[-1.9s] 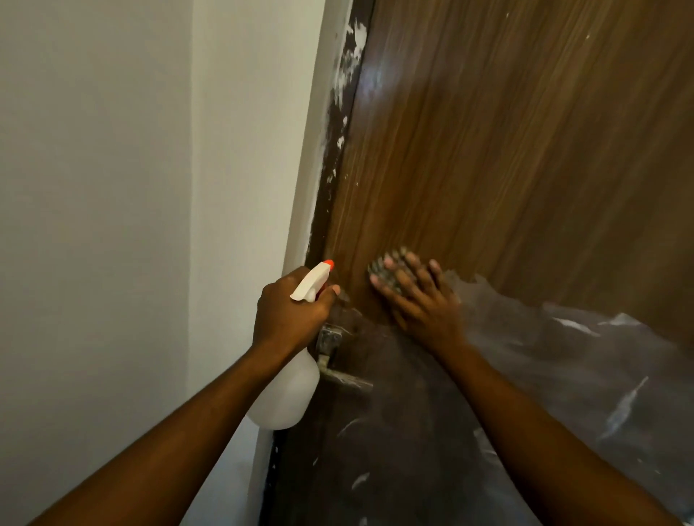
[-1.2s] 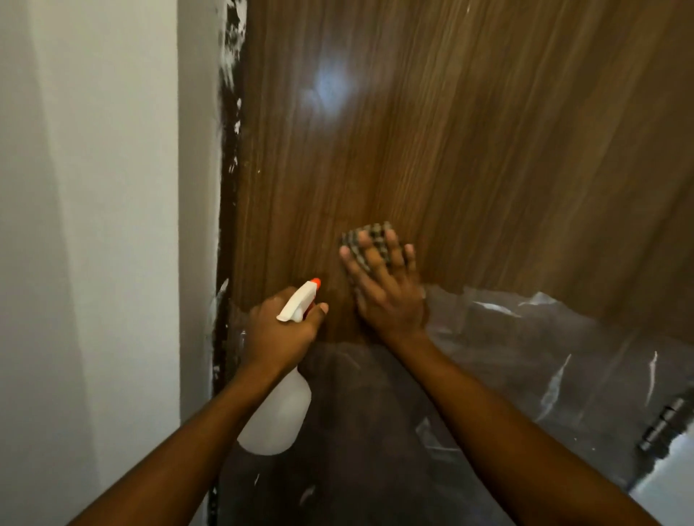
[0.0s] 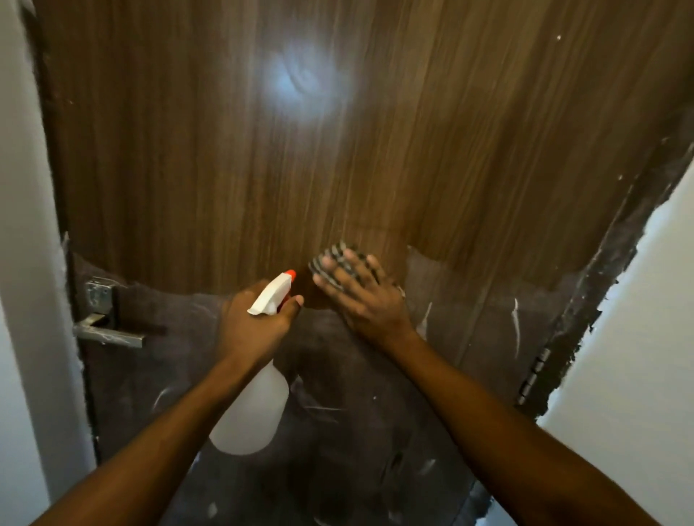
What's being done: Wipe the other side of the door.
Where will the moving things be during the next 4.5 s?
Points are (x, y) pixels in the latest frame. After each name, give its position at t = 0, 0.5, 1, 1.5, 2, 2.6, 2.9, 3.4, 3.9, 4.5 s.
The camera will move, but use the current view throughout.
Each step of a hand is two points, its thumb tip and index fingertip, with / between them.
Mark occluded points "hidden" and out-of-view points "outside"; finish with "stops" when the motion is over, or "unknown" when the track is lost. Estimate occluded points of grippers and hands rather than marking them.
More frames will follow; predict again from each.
white spray bottle with red nozzle: (258, 374) (345, 381) (409, 401) (401, 484) (343, 468) (266, 452) (242, 452) (158, 447) (88, 448) (51, 420)
checkered cleaning cloth: (338, 267) (396, 280) (490, 292) (467, 351) (395, 356) (334, 353) (284, 303) (229, 285) (175, 284) (129, 271)
left hand: (301, 298)/(275, 280) (384, 310)/(359, 289) (447, 332)/(417, 312) (433, 410)/(414, 400) (369, 389)/(354, 382) (292, 371)/(275, 364) (266, 368)/(245, 360) (182, 356)/(168, 361) (112, 352)/(99, 355) (79, 331)/(66, 334)
right hand: (337, 292)/(325, 266) (389, 305)/(381, 279) (471, 315)/(477, 287) (456, 377)/(455, 349) (396, 380)/(383, 357) (347, 374)/(325, 358) (286, 331)/(271, 303) (234, 314)/(213, 287) (180, 316)/(155, 289) (138, 301)/(120, 284)

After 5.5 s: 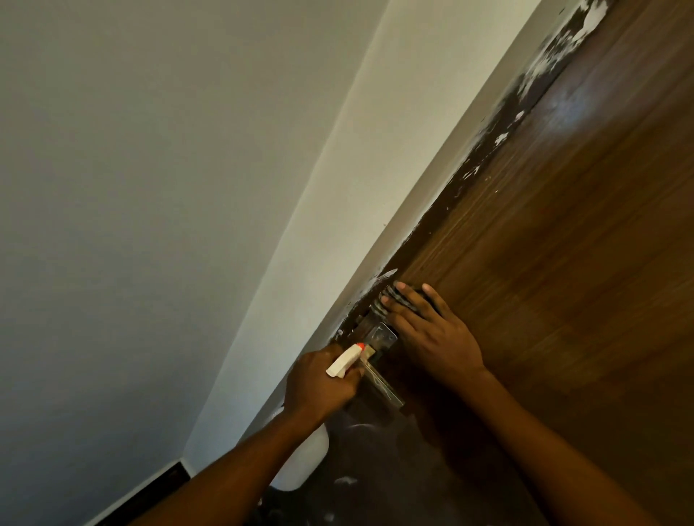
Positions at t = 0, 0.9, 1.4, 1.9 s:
white spray bottle with red nozzle: (312, 425) (266, 439) (284, 460) (292, 468)
checkered cleaning cloth: (397, 300) (393, 324) (391, 337) (452, 381)
left hand: (363, 364)/(348, 353) (324, 367)/(311, 360) (343, 389)/(325, 377) (345, 399)/(326, 383)
right hand: (407, 336)/(391, 306) (335, 353)/(346, 347) (405, 370)/(377, 336) (454, 405)/(441, 373)

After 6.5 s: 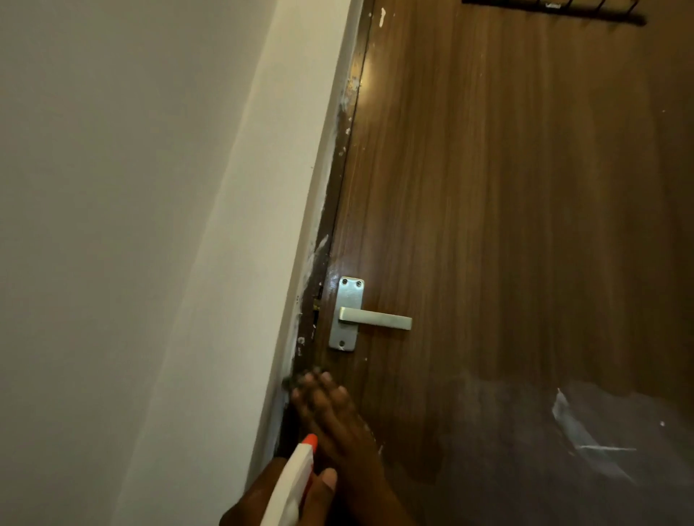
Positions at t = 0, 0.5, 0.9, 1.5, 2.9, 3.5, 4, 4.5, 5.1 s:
white spray bottle with red nozzle: hidden (377, 498) (443, 510) (501, 501) (660, 515) outside outside outside outside
checkered cleaning cloth: hidden (392, 355) (530, 349) (552, 351) outside outside outside outside outside

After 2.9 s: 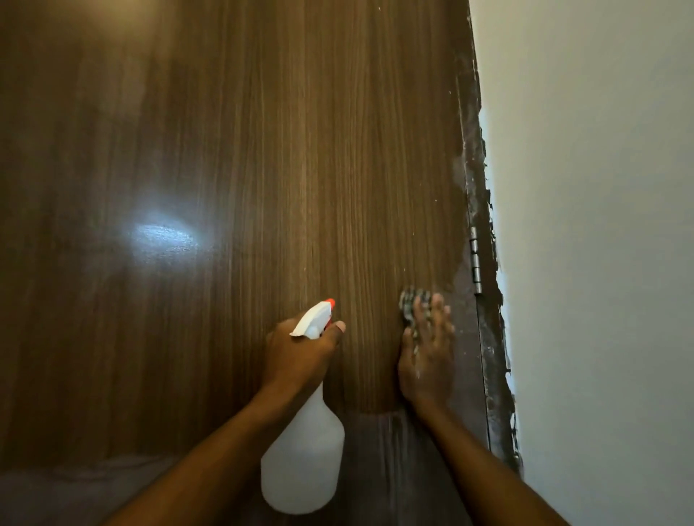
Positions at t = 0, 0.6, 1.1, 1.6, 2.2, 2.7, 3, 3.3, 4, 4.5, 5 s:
white spray bottle with red nozzle: (306, 418) (362, 423) (393, 473) outside outside (326, 514) outside outside outside outside outside
checkered cleaning cloth: (420, 309) (451, 285) (487, 323) (497, 395) (424, 357) (439, 279) (462, 291) (393, 374) (283, 473) (171, 492) (54, 461)
left hand: (339, 323)/(324, 319) (400, 332)/(363, 323) (421, 383)/(392, 364) (429, 478)/(385, 462) (385, 457)/(357, 450) (354, 442)/(336, 429) (342, 457)/(321, 436) (312, 492)/(286, 469) (248, 511)/(220, 485) outside outside
right hand: (410, 328)/(419, 298) (440, 303)/(450, 280) (476, 337)/(490, 314) (480, 413)/(505, 390) (400, 386)/(416, 347) (431, 304)/(438, 270) (450, 311)/(462, 286) (376, 401)/(385, 368) (287, 519)/(276, 469) outside/(160, 496) (38, 519)/(47, 451)

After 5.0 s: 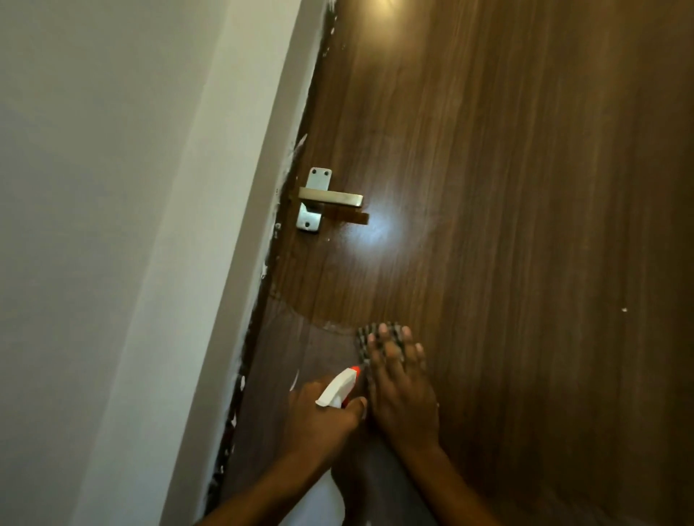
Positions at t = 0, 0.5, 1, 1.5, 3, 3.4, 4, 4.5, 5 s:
white spray bottle with red nozzle: (317, 474) (235, 472) (186, 475) outside outside outside outside outside outside
checkered cleaning cloth: (384, 345) (338, 313) (311, 299) (303, 418) (404, 449) (536, 478) (582, 494) outside outside
left hand: (362, 395)/(339, 374) (283, 389)/(257, 372) (240, 397)/(217, 379) (243, 462)/(226, 444) (376, 509)/(360, 472) outside/(403, 494) outside/(443, 510) outside outside
right hand: (375, 375)/(381, 337) (325, 342)/(333, 308) (300, 326)/(306, 293) (302, 441)/(295, 407) (390, 479)/(391, 443) (501, 491)/(532, 458) (536, 503)/(575, 472) outside/(612, 513) outside

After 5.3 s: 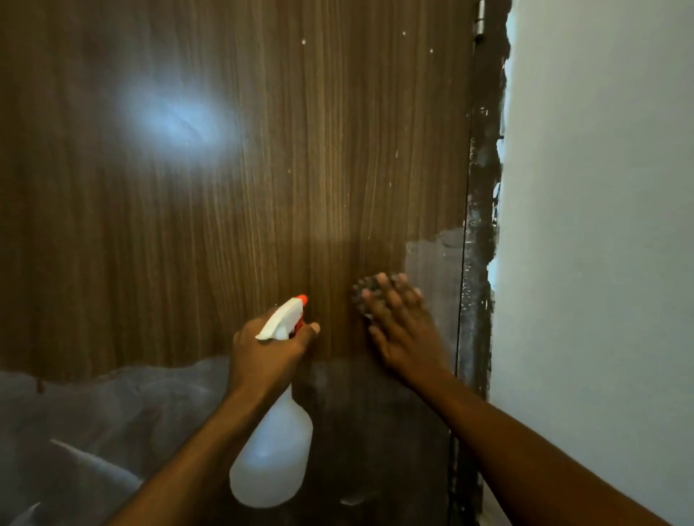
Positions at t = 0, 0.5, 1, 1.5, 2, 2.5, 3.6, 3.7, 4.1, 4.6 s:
white spray bottle with red nozzle: (275, 410) (338, 413) (355, 439) (341, 481) (272, 506) outside outside outside outside outside
checkered cleaning cloth: (381, 295) (408, 239) (430, 253) (452, 314) (428, 346) (372, 354) (195, 365) (176, 366) (184, 388) (101, 444)
left hand: (315, 326)/(291, 304) (378, 336)/(353, 308) (387, 356)/(348, 334) (367, 399)/(338, 379) (304, 411)/(279, 389) (250, 425)/(225, 403) (58, 496)/(48, 467) (36, 489)/(24, 470) outside outside
right hand: (375, 322)/(374, 286) (389, 262)/(397, 226) (409, 272)/(419, 241) (430, 324)/(445, 302) (402, 355)/(426, 332) (345, 369)/(371, 339) unknown

